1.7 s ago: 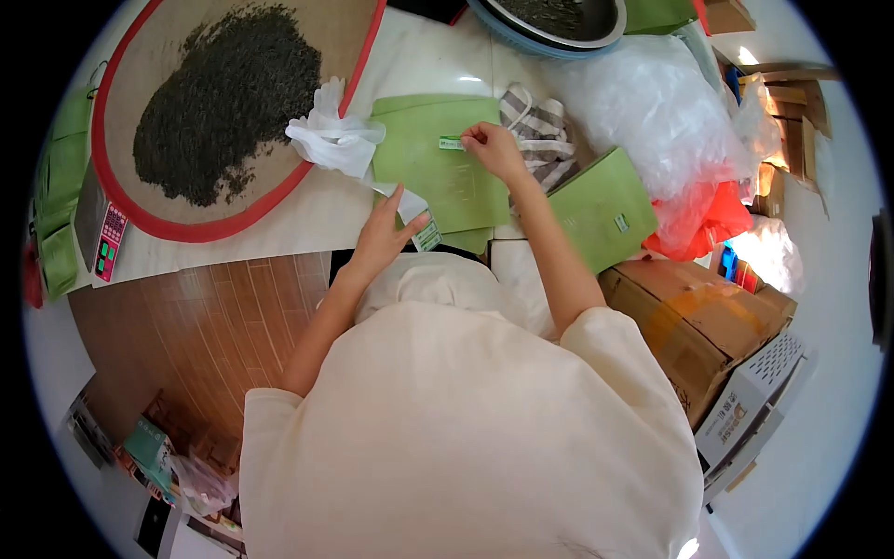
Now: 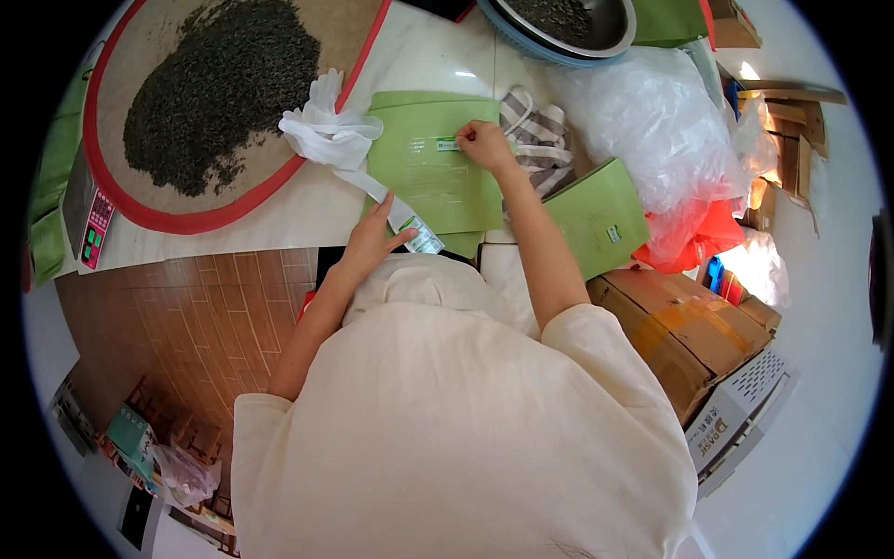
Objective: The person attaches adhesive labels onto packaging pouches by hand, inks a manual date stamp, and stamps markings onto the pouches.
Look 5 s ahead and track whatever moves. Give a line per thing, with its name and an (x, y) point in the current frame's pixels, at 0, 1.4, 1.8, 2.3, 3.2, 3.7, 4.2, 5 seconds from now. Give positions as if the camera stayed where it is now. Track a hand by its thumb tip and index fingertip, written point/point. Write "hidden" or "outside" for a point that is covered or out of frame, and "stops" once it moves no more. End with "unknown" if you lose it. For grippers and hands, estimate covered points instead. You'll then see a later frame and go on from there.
white label backing sheet: (404, 219) (389, 204) (430, 211) (412, 206) (394, 213) (395, 213) (396, 212) (386, 205)
green packaging pouch: (432, 164) (590, 198) (592, 225) stops
green packaging pouch: hidden (436, 156) (436, 156) (436, 156) (436, 156) (436, 156) (433, 158) (565, 170)
small green-and-white label: (447, 144) (618, 199) (612, 234) (612, 234) (612, 234) (612, 234) (612, 234) hidden
small green-and-white label: hidden hidden hidden hidden (447, 133) (445, 134) (450, 135) (580, 163)
left hand: (414, 233)/(388, 191) (394, 213)/(394, 190) (426, 192)/(429, 180) (425, 210)/(417, 208) (413, 227)/(396, 200) (412, 227)/(396, 199) (413, 228)/(398, 200) (391, 220)/(393, 192)
right hand: (456, 140)/(460, 139) (657, 210)/(666, 216) (493, 208)/(502, 186) (440, 206)/(441, 196) (460, 131)/(462, 131) (455, 132)/(459, 131) (469, 131)/(488, 123) (637, 183)/(627, 187)

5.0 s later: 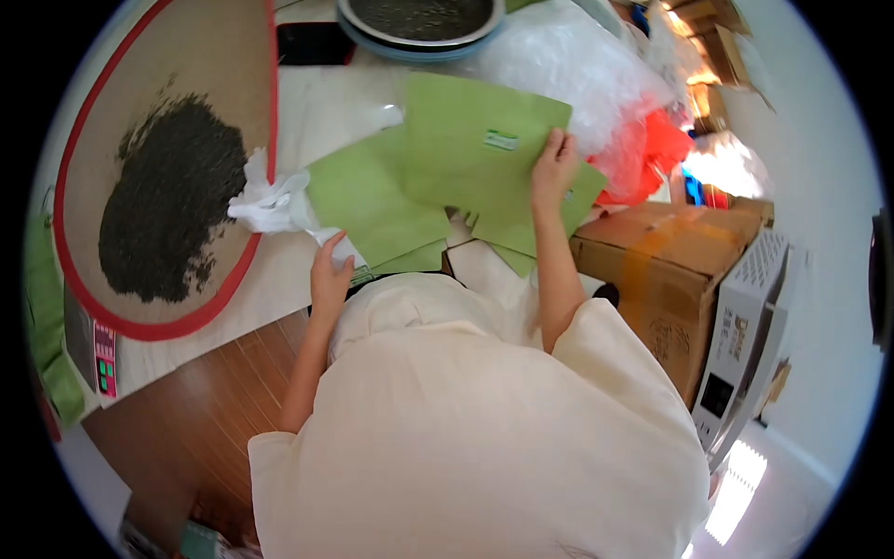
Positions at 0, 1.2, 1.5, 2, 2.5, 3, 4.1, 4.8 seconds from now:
white label backing sheet: (342, 247) (350, 236) (356, 239) (360, 244) (362, 245) (365, 246) (354, 242) (356, 224)
green packaging pouch: (482, 151) (523, 197) stops
green packaging pouch: (374, 196) (374, 196) (374, 196) (374, 196) (374, 196) (374, 196) (563, 127) (538, 167)
small green-and-white label: (500, 140) (539, 204) (539, 204) (539, 204) (539, 204) (539, 204) hidden hidden
small green-and-white label: hidden hidden (392, 178) (382, 174) (381, 175) (380, 175) (595, 129) (568, 167)
small green-and-white label: hidden hidden hidden hidden hidden hidden (366, 272) (384, 235)
left hand: (352, 258)/(344, 233) (371, 236)/(359, 243) (374, 240)/(349, 223) (374, 254)/(363, 231) unknown
right hand: (553, 133)/(548, 141) (381, 225)/(378, 217) (399, 178)/(399, 174) (386, 168)/(389, 165) (386, 170)/(388, 166) (381, 176)/(389, 158) (623, 159)/(620, 151) (603, 163)/(620, 161)

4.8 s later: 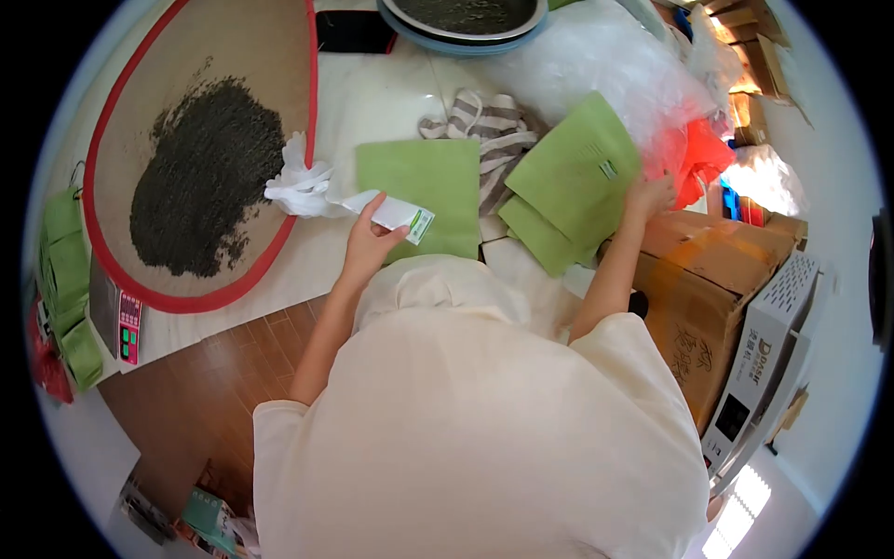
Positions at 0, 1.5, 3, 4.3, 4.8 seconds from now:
white label backing sheet: (391, 212) (391, 225) (391, 224) (429, 255) (398, 346)
green packaging pouch: (577, 168) (558, 205) (558, 205) hidden hidden
green packaging pouch: (420, 193) (420, 193) (422, 195) (554, 206) (554, 206)
small green-and-white label: (608, 169) (577, 212) (577, 212) hidden hidden
small green-and-white label: (419, 225) (435, 181) (437, 178) (582, 202) (582, 202)
left hand: (406, 226)/(387, 197) (391, 237)/(382, 214) (393, 238)/(384, 209) (422, 265)/(432, 259) (381, 344)/(381, 322)
right hand: (642, 169)/(660, 168) (440, 176)/(445, 177) (451, 171)/(457, 166) (578, 233)/(604, 224) (417, 345)/(424, 326)

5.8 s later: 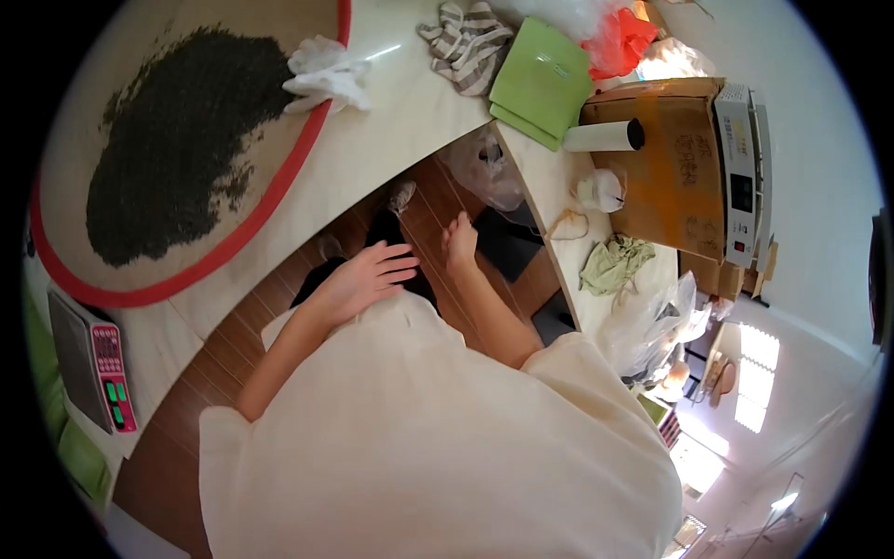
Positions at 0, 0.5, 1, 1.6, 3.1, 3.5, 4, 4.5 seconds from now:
black mat with red edging: outside outside outside outside outside (375, 87) (401, 123) (413, 134)
left hand: (381, 242)/(406, 252) (275, 267)/(292, 270) (338, 152)/(348, 160) (307, 114)/(320, 107) outside (428, 91)/(417, 77) (442, 128)/(436, 96) (437, 125)/(434, 98)
right hand: (461, 212)/(454, 232) (493, 190)/(491, 180) (433, 153)/(428, 161) outside outside (580, 4)/(573, 8) (504, 8)/(493, 15) outside

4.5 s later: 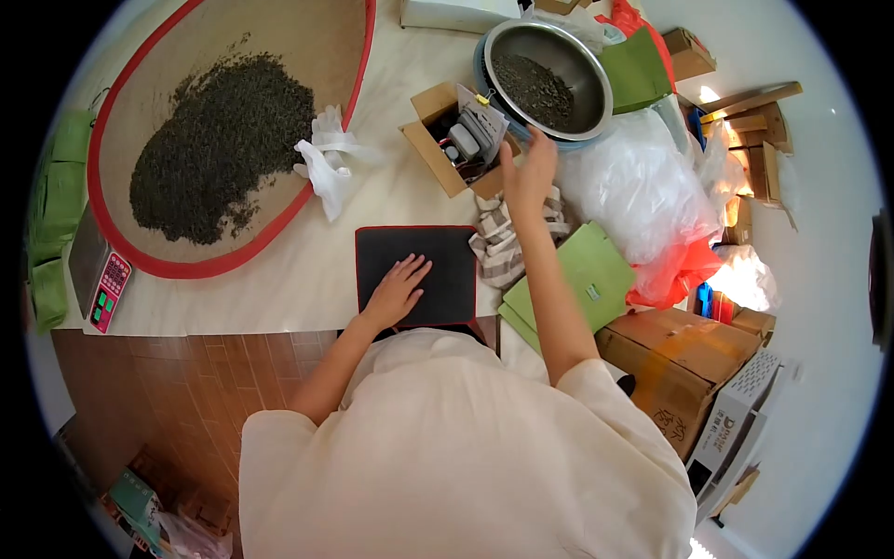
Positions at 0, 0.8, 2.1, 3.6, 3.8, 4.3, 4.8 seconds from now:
small open cardboard box: (462, 140) (462, 143) (452, 86) (444, 82) stops
black mat with red edging: (416, 277) (416, 277) (416, 277) (454, 235) (416, 256) (419, 250) (419, 250)
stamped paper with yellow clip: (482, 120) (384, 216) (379, 171) stops
grey-blue ink pad case: (475, 131) (476, 132) (543, 188) (431, 211) (420, 203) (480, 204) (500, 182)
left hand: (421, 293)/(432, 266) (363, 247)/(352, 242) (426, 105)/(420, 111) (407, 200)/(413, 203) (392, 195)/(402, 196) (464, 198)/(470, 202) (457, 168)/(463, 173)
right hand: (510, 142)/(533, 133) (424, 176)/(430, 171) (575, 207)/(565, 202) (473, 247)/(480, 216) (442, 273)/(446, 239) (466, 228)/(491, 195) (545, 179)/(525, 180)

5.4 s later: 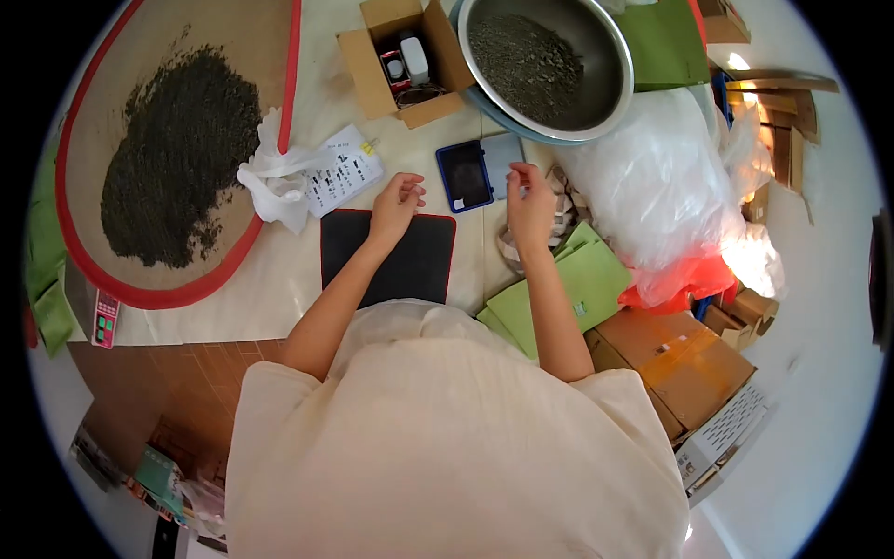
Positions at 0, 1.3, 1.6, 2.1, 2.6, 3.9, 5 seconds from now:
manual date stamp: hidden hidden (400, 59) (507, 80) (510, 213) (482, 174) (360, 168)
left hand: (418, 189)/(420, 182) (366, 141)/(344, 99) (397, 89)/(383, 41) (407, 86)/(388, 41) (438, 208)/(423, 167) (454, 204)/(436, 139) (343, 182)/(332, 158)
right hand: (517, 172)/(519, 164) (387, 63)/(388, 57) (404, 64)/(411, 40) (543, 77)/(536, 65) (513, 212)/(521, 212) (482, 176)/(490, 171) (363, 172)/(369, 159)

